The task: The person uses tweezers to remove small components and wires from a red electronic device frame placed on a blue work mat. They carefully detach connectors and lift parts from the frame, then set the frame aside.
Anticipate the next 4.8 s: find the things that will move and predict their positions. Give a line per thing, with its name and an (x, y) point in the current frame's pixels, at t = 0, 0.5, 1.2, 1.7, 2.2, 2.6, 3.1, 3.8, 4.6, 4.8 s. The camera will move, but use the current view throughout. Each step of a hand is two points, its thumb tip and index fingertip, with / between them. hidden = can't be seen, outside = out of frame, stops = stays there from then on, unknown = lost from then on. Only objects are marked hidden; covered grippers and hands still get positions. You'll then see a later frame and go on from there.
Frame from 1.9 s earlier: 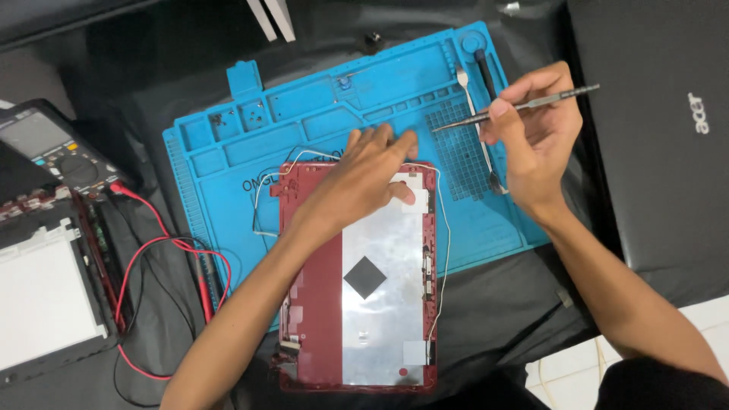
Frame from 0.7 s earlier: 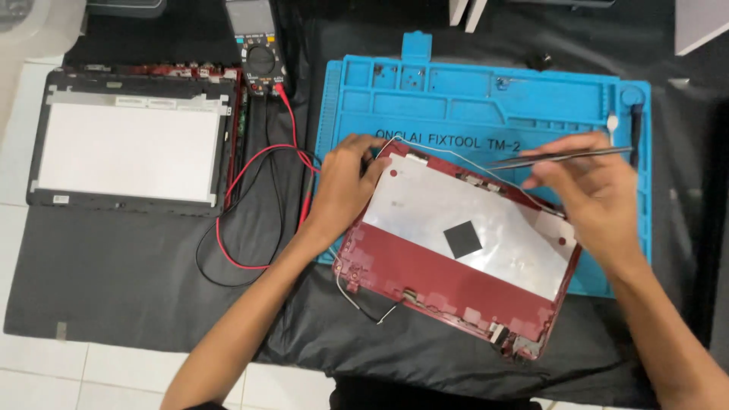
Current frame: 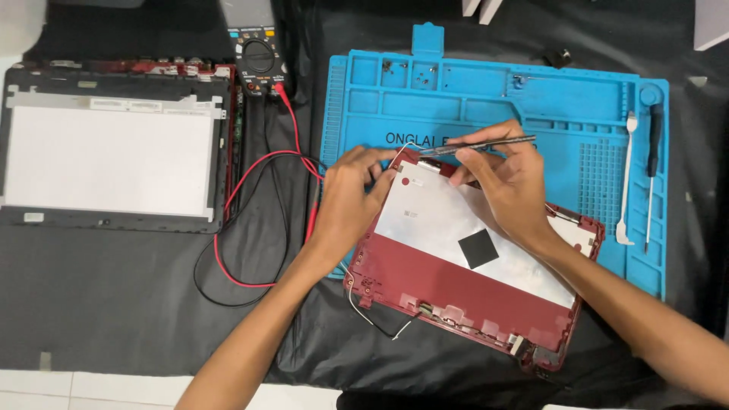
red laptop lid frame with silver foil: (474, 255) (474, 255) (474, 255) (474, 255) (474, 255) (489, 244) (486, 243) (475, 242) stops
metal tweezers: (477, 146) (473, 144) (484, 141) (517, 132) (454, 242) (501, 263) (629, 100) hidden hidden hidden
small black and metal hinge: (558, 57) (558, 57) (558, 57) (558, 57) (558, 57) (558, 57) (558, 57) (558, 57) (559, 28) (570, 29)
thin white antenna wire: (407, 145) (413, 146) (421, 151) (407, 164) (391, 148) (413, 169) (419, 167) stops
left hand: (392, 172)/(396, 151) (395, 174)/(399, 155) (405, 181)/(395, 179) (391, 202)/(385, 226) (390, 154)/(401, 161) (404, 164)/(380, 207) (416, 174)/(394, 190) (414, 172)/(405, 173) stops
right hand: (465, 153)/(473, 143) (459, 153)/(465, 143) (472, 146)/(480, 138) (513, 127)/(498, 139) (435, 275)/(428, 269) (484, 302)/(519, 265) (634, 126)/(638, 106) (628, 46)/(628, 52) (563, 38)/(573, 28) (583, 28)/(590, 32)

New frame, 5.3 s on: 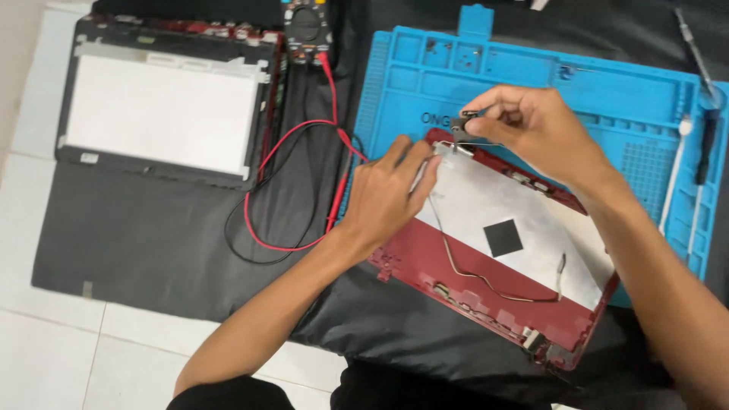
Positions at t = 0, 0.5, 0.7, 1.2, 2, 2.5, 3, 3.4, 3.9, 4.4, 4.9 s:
red laptop lid frame with silver foil: (499, 246) (499, 246) (499, 246) (499, 246) (499, 246) (504, 236) (537, 189) (521, 186) stops
black-handled screwdriver: (702, 177) (702, 177) (702, 177) (702, 177) (702, 177) (702, 177) (702, 177) outside outside outside outside
small black and metal hinge: (465, 125) (437, 153) (441, 157) (424, 128) (394, 119) stops
left hand: (436, 161)/(426, 156) (438, 159)/(427, 157) (441, 162)/(434, 163) (426, 143)/(419, 148) (412, 137)/(390, 113) (456, 198)/(453, 155) (468, 180)/(470, 129) (527, 221)/(545, 195) (672, 232)/(694, 231) outside outside
right hand: (473, 126)/(467, 116) (450, 158)/(434, 141) (459, 170)/(443, 148) (513, 141)/(495, 124) (599, 209)/(606, 179) (668, 253)/(663, 234) outside outside outside outside outside

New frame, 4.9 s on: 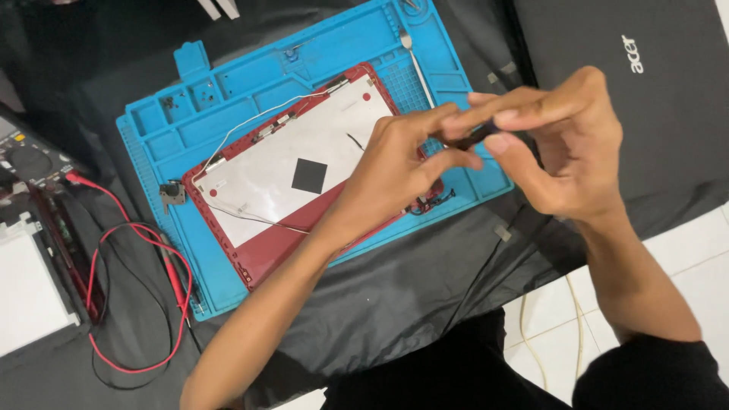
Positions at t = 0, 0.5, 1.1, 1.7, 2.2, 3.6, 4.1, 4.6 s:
black-handled screwdriver: (469, 139) (469, 144) (478, 134) (486, 111) (548, 102) (458, 125) stops
small black and metal hinge: (431, 197) (431, 197) (431, 197) (431, 197) (431, 197) (419, 214) (227, 161) (226, 171)
left hand: (467, 156)/(469, 138) (478, 161)/(459, 134) (472, 164)/(462, 133) (428, 177)/(432, 159) (393, 163)/(392, 146) (177, 96)/(163, 99) (222, 189)/(219, 157) (238, 186)/(229, 162)
right hand: (482, 144)/(522, 113) (472, 165)/(516, 115) (493, 126)/(529, 96) (474, 118)/(492, 77) (583, 89)/(581, 57) (438, 231)/(437, 212) (241, 188)/(241, 170) (233, 197)/(215, 159)

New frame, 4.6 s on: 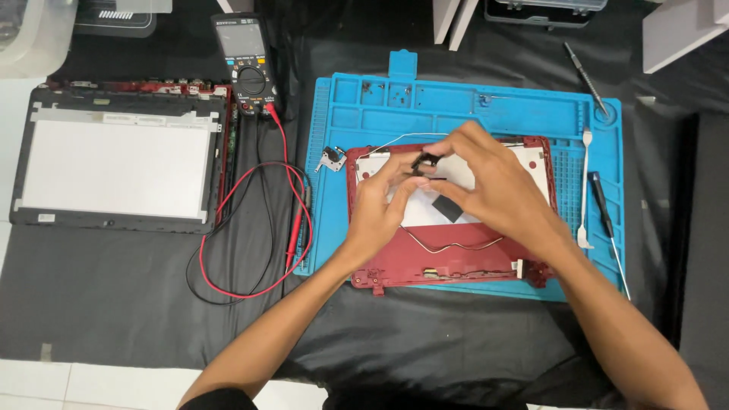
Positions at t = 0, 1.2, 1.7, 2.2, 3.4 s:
small black and metal hinge: (331, 158) (390, 150) (349, 55) (331, 59) (182, 61)
small black and metal hinge: (425, 164) (400, 157) (353, 58) (332, 50) (170, 62)
left hand: (420, 180)/(423, 158) (387, 160)/(382, 154) (330, 129)/(326, 135) (334, 133)/(325, 129) (88, 160)/(114, 154)
right hand: (427, 187)/(432, 152) (397, 173)/(390, 150) (351, 64)/(350, 53) (333, 62)/(320, 41) (181, 78)/(176, 55)

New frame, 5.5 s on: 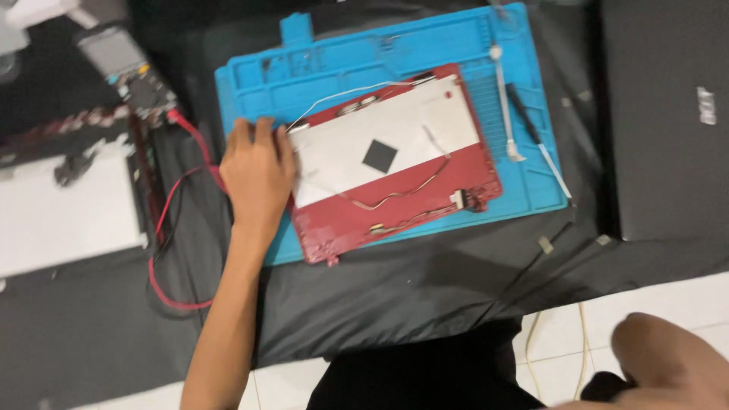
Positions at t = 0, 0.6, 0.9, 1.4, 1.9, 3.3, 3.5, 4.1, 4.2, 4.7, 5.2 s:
red laptop lid frame with silver foil: (385, 164) (395, 176) (405, 185) (404, 173) (399, 205) (395, 198) stops
metal tweezers: (499, 9) (499, 9) (499, 9) (499, 9) (499, 9) (506, 106) (495, 120) (485, 129) stops
display cable with gold connector: (408, 221) (408, 221) (408, 221) (408, 221) (408, 221) (408, 221) (408, 221) (441, 174) stops
left hand: (282, 128)/(271, 127) (309, 134)/(292, 129) (328, 156)/(326, 169) (322, 232)/(323, 224) (378, 147)/(359, 120) (425, 160)/(421, 157) (430, 158)/(432, 147) stops
right hand: outside/(448, 374) (502, 242)/(511, 191) (511, 237)/(537, 185) (483, 197)/(479, 170) (455, 166)/(449, 153) (489, 120)/(509, 96) (481, 132)/(503, 108) (472, 138)/(493, 117) stops

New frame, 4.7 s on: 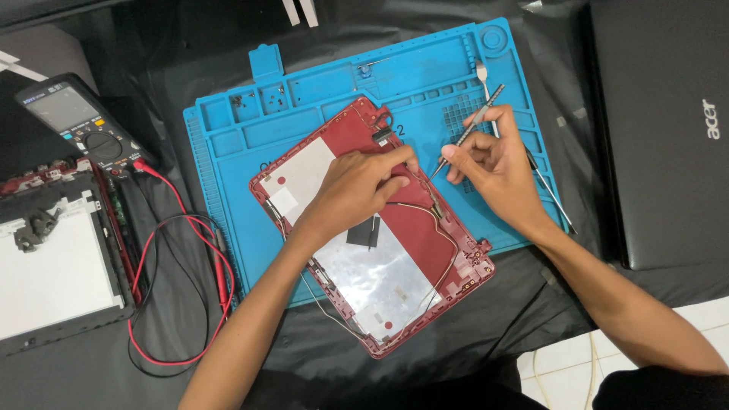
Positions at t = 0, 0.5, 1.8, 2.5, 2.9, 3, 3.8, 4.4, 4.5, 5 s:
metal tweezers: (467, 131) (469, 132) (471, 132) (489, 122) (470, 104) (454, 88) (441, 98) (446, 94) (445, 95) (451, 95)
display cable with gold connector: (425, 182) (425, 183) (426, 178) (415, 186) (415, 186) (413, 186) (403, 190) (413, 182) stops
left hand: (404, 180)/(408, 167) (405, 181)/(409, 168) (406, 179)/(408, 170) (402, 181)/(403, 174) (403, 183)/(405, 175) (402, 184)/(405, 176) (386, 173)/(393, 166) (382, 139)/(370, 121) (374, 128)/(363, 119) (361, 119)/(351, 115)
right hand: (448, 151)/(472, 127) (448, 152)/(474, 127) (452, 150)/(477, 126) (471, 131)/(495, 111) (455, 106)/(478, 90) (441, 92)/(465, 76) (420, 110)/(448, 89) (426, 104)/(452, 85) (427, 105)/(452, 86) (432, 102)/(457, 82)

